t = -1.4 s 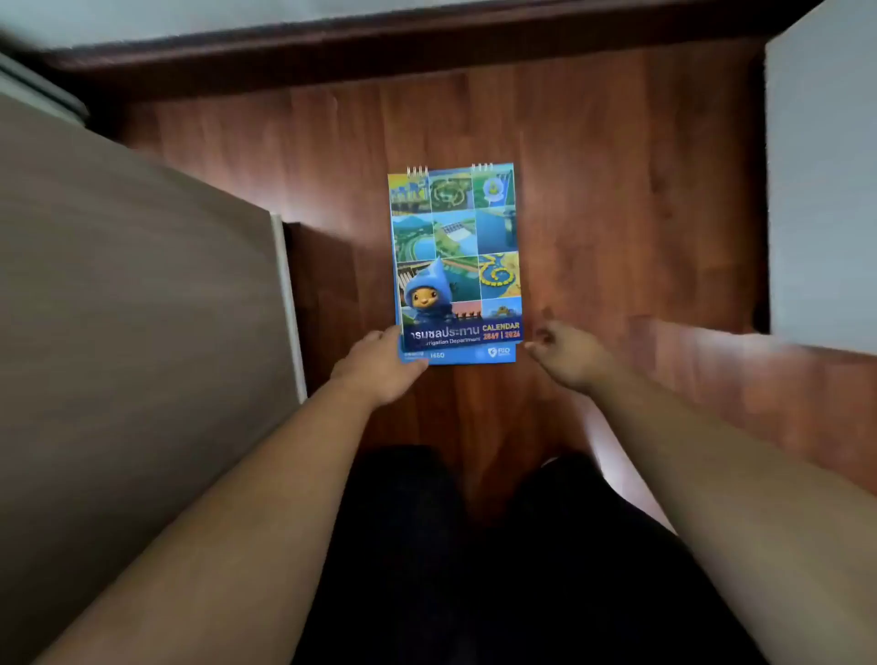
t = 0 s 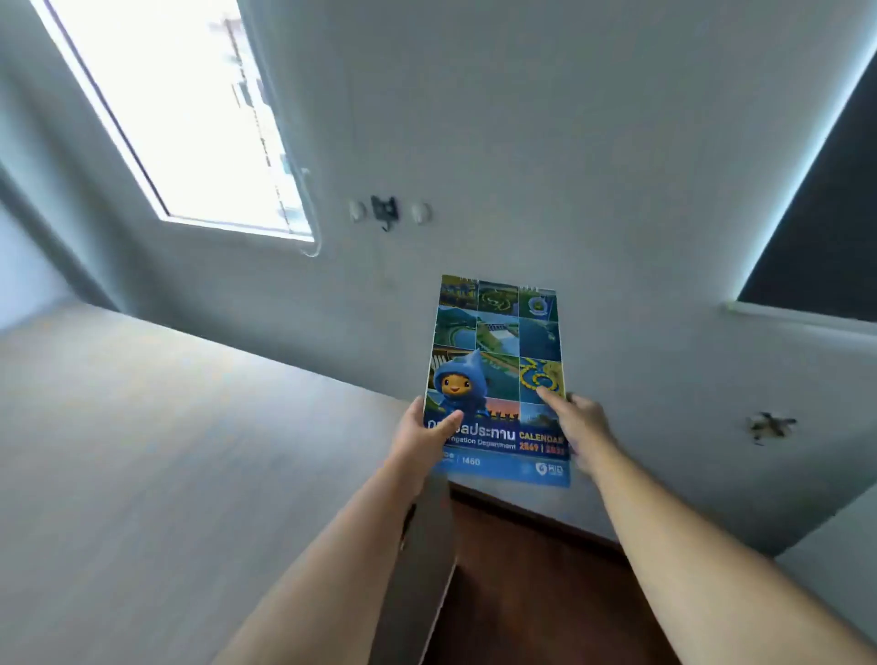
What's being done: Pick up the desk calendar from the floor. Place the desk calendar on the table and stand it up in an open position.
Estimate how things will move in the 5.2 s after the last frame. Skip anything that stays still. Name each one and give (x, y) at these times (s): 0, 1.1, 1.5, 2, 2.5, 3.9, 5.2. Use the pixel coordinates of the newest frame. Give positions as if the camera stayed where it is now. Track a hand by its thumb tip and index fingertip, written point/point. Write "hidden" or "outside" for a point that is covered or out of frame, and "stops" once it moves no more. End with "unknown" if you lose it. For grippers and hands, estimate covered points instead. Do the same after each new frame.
blue spiral-bound desk calendar: (497, 380) outside outside outside outside outside outside
left hand: (462, 417)/(452, 408) outside outside outside outside outside outside
right hand: (535, 393)/(536, 405) outside outside outside outside outside outside

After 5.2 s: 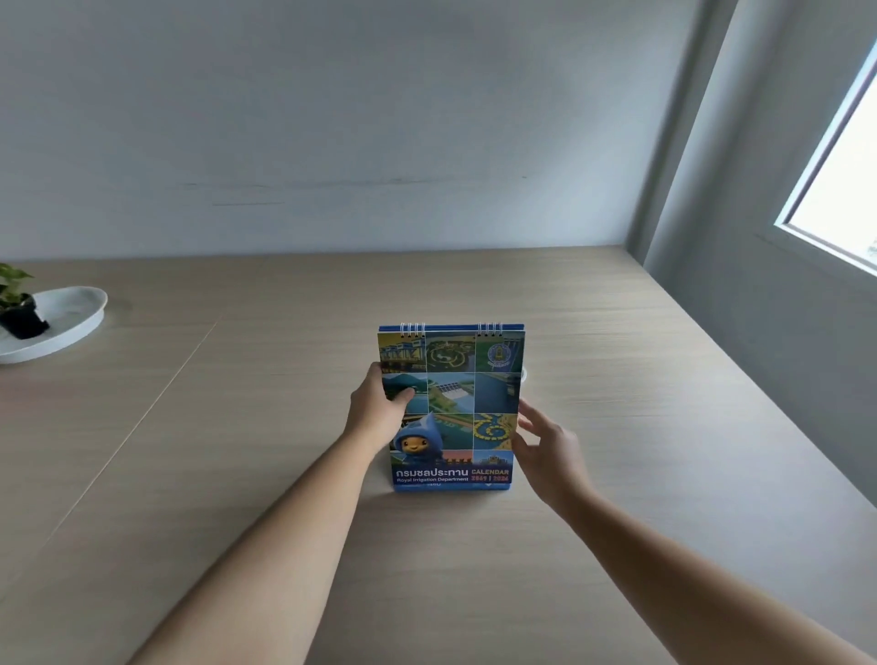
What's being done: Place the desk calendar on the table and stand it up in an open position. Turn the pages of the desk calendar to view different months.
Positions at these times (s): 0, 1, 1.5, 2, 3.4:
left hand: (410, 387)/(396, 371) (387, 355)/(400, 354) (404, 350)/(409, 348) stops
right hand: (514, 433)/(512, 397) (546, 217)/(542, 215) (517, 338)/(529, 312) (520, 396)/(521, 368) (515, 332)/(510, 338)

